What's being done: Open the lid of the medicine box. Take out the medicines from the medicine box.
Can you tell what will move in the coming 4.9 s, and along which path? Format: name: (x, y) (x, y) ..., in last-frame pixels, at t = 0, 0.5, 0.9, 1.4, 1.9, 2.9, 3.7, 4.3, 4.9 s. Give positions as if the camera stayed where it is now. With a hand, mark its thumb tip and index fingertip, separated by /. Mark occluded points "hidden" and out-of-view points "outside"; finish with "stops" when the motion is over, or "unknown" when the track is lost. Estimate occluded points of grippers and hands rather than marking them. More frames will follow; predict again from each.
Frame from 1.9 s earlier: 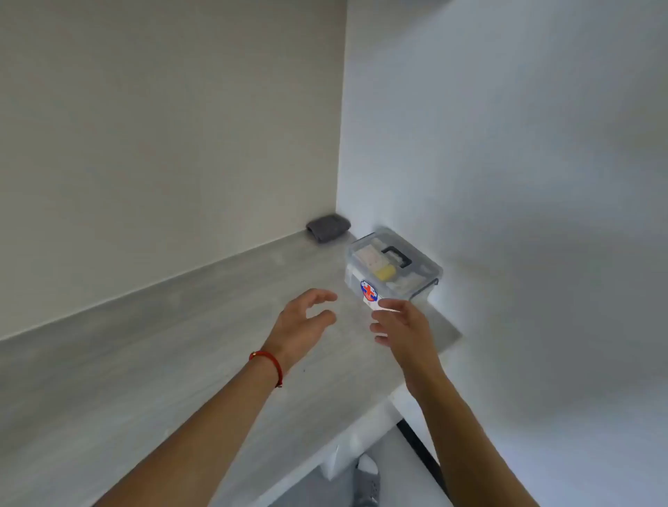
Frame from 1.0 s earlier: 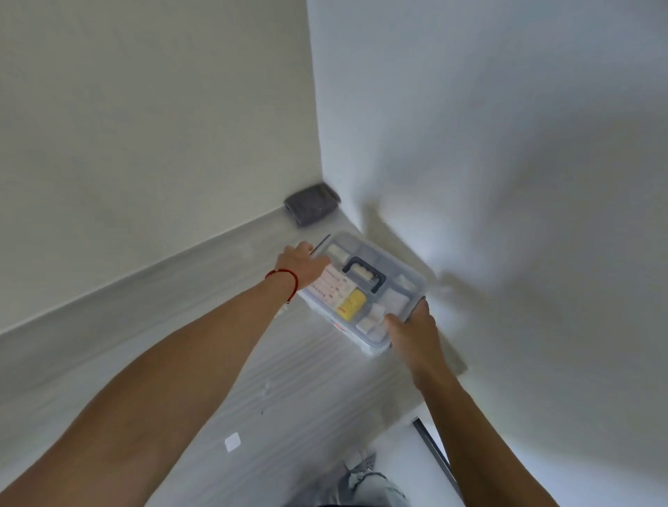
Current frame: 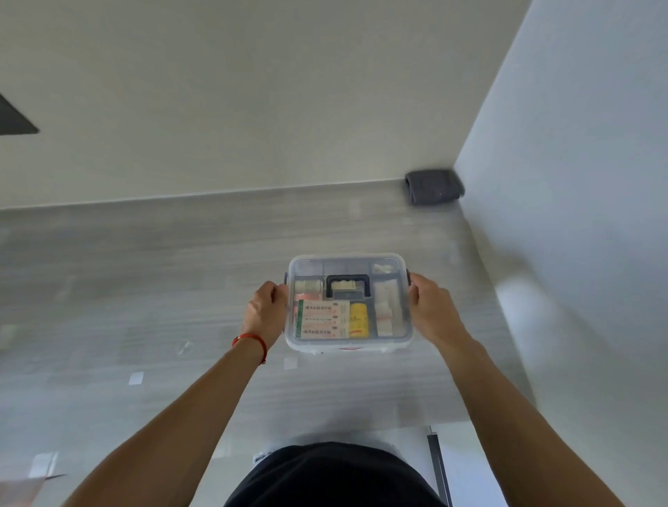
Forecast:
clear lid with dark handle: (348, 300) (349, 300) (349, 300) (347, 298) (339, 217) (316, 225) stops
left hand: (281, 286)/(283, 305) (274, 289)/(277, 301) (270, 307)/(278, 306) (287, 302)/(288, 314) (285, 220)/(279, 216) (281, 227)/(287, 219) (298, 304)/(290, 278) (298, 301)/(303, 292) (289, 289)/(292, 283)
right hand: (413, 287)/(404, 291) (403, 294)/(405, 285) (425, 294)/(416, 284) (408, 295)/(403, 304) (400, 216)/(406, 223) (375, 290)/(370, 270) (402, 288)/(392, 279) (400, 285)/(396, 260) (403, 277)/(411, 255)

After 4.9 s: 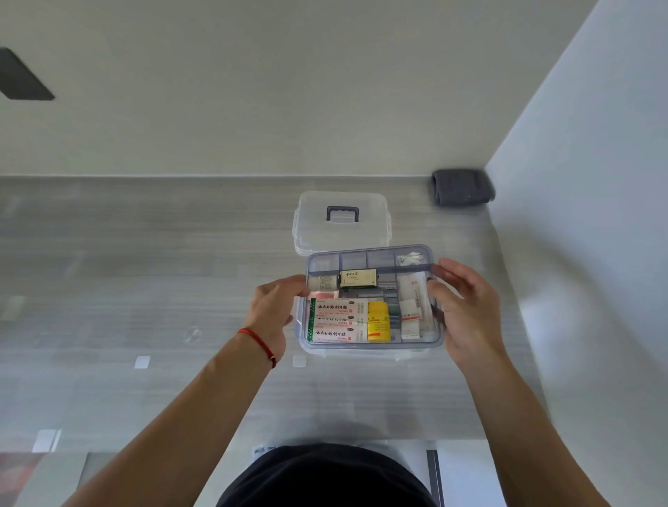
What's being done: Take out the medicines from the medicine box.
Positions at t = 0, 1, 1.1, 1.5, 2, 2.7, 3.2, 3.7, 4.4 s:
gray compartment tray with medicines: (371, 297) (344, 218) stops
white pill bottle: hidden (329, 337) (329, 337) (329, 337) (343, 337) (429, 294) (441, 316) (441, 325) hidden
white-capped pill bottle with tan label: hidden (345, 297) (345, 297) (345, 297) (345, 297) (345, 297) (345, 297) (352, 303) (386, 309)
left hand: (307, 289)/(310, 283) (308, 195)/(312, 206) (304, 196)/(307, 202) (314, 254)/(326, 249) (330, 335)/(336, 308) (400, 312)/(400, 281) (337, 313)/(344, 286) (351, 325)/(353, 280) (382, 342)/(386, 273)
right hand: (429, 287)/(439, 264) (375, 209)/(379, 207) (377, 212)/(379, 209) (409, 226)/(400, 229) (398, 300)/(389, 301) (422, 296)/(440, 266) (430, 329)/(441, 306) (435, 344)/(445, 304) (394, 298)/(401, 268)

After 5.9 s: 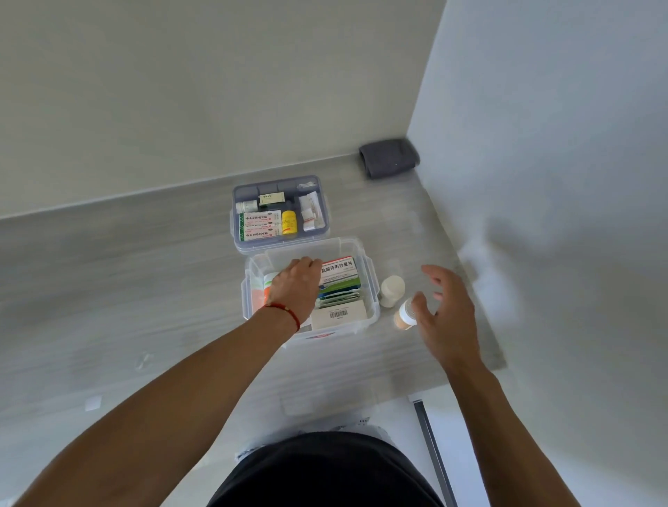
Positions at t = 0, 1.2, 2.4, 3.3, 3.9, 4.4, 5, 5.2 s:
white medicine carton with red stripe: (334, 270) (406, 345) (397, 346) stops
blue and green medicine carton: (339, 285) (339, 285) (349, 258) (429, 297) (420, 294) stops
left hand: (316, 283)/(319, 264) (311, 308)/(316, 292) (324, 255)/(313, 240) (299, 296)/(311, 286) (333, 307)/(334, 287) (324, 326)/(312, 302) (321, 325)/(311, 311) (319, 323)/(309, 310)
right hand: (417, 296)/(424, 269) (426, 357)/(422, 347) (382, 258)/(391, 236) (438, 302)/(443, 300) (413, 285)/(406, 273) (405, 298)/(398, 286) (380, 304)/(376, 292) (379, 306)/(377, 294)

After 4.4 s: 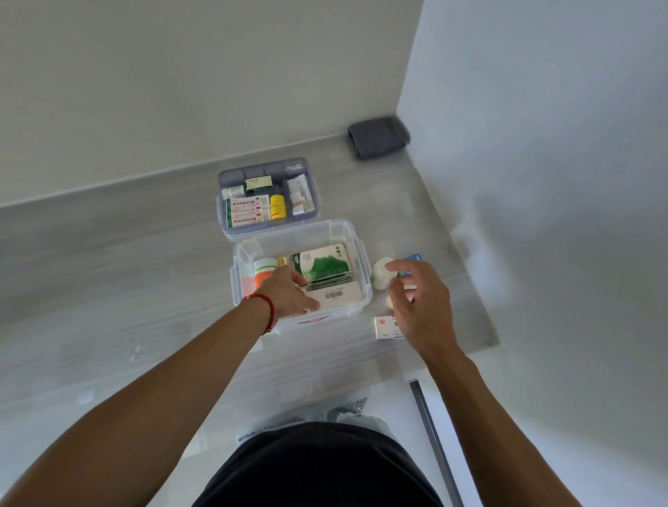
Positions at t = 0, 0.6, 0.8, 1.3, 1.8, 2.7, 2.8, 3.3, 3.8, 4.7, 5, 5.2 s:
white medicine carton with herb drawings: (334, 296) (329, 298) (328, 298) (323, 301) (318, 301) (378, 243) (396, 245) (437, 275) (432, 275) (439, 273) stops
bunch of green and white sachets: (331, 281) (331, 281) (331, 281) (331, 281) (331, 281) (331, 281) (331, 281) (331, 281) (331, 281) (329, 296) stops
left hand: (317, 311)/(304, 287) (315, 310)/(304, 296) (312, 308)/(302, 295) (298, 303)/(291, 299) (312, 309)/(303, 302) (341, 209)/(349, 232) (362, 222)/(368, 236) (343, 243)/(352, 242) (327, 305)/(333, 272) (318, 297)/(321, 287) (313, 291)/(321, 288) (320, 295)/(325, 286)
right hand: (399, 279)/(391, 268) (374, 286)/(369, 275) (372, 288)/(370, 276) (373, 288)/(369, 277) (374, 284)/(369, 273) (400, 244)/(399, 233) (418, 244)/(418, 236) (447, 280)/(444, 288) (454, 281)/(449, 293) (344, 270)/(330, 270) (358, 264)/(346, 263) (370, 265)/(360, 264)

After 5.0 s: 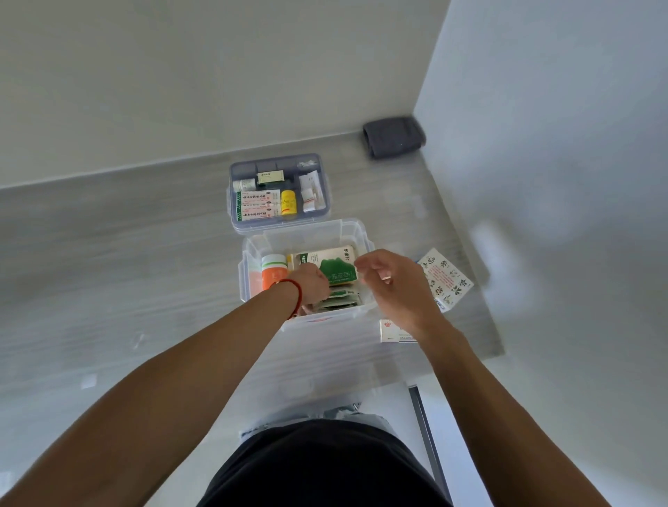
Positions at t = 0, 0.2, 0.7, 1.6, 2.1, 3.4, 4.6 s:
bunch of green and white sachets: (336, 299) (339, 298) (338, 291) (475, 346) (458, 334) (464, 328) (464, 328)
green and white medicine carton: (327, 266) (327, 266) (327, 266) (327, 266) (327, 266) (389, 247) (391, 234)
left hand: (319, 291)/(328, 287) (327, 295)/(332, 285) (328, 275)/(332, 270) (382, 308)/(392, 302) (321, 280)/(329, 271) (375, 274)/(385, 237) (319, 284)/(320, 259)
right hand: (368, 266)/(356, 264) (380, 268)/(369, 266) (407, 278)/(396, 276) (487, 347)/(483, 349) (465, 337)/(474, 336) (402, 247)/(404, 237) (401, 223)/(421, 210)

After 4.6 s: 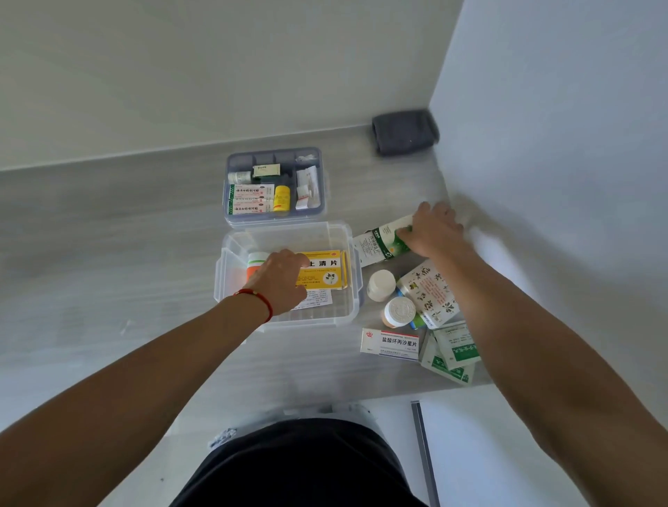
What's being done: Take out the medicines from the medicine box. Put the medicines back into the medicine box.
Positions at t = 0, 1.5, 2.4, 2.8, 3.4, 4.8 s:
yellow medicine carton: (316, 270) (315, 278) (30, 326) outside outside outside
left hand: (301, 288)/(306, 261) (295, 298)/(301, 264) (139, 330)/(113, 256) outside outside outside
right hand: (399, 228)/(424, 215) (399, 233)/(401, 209) (184, 268)/(187, 268) outside outside (14, 330)/(12, 311)

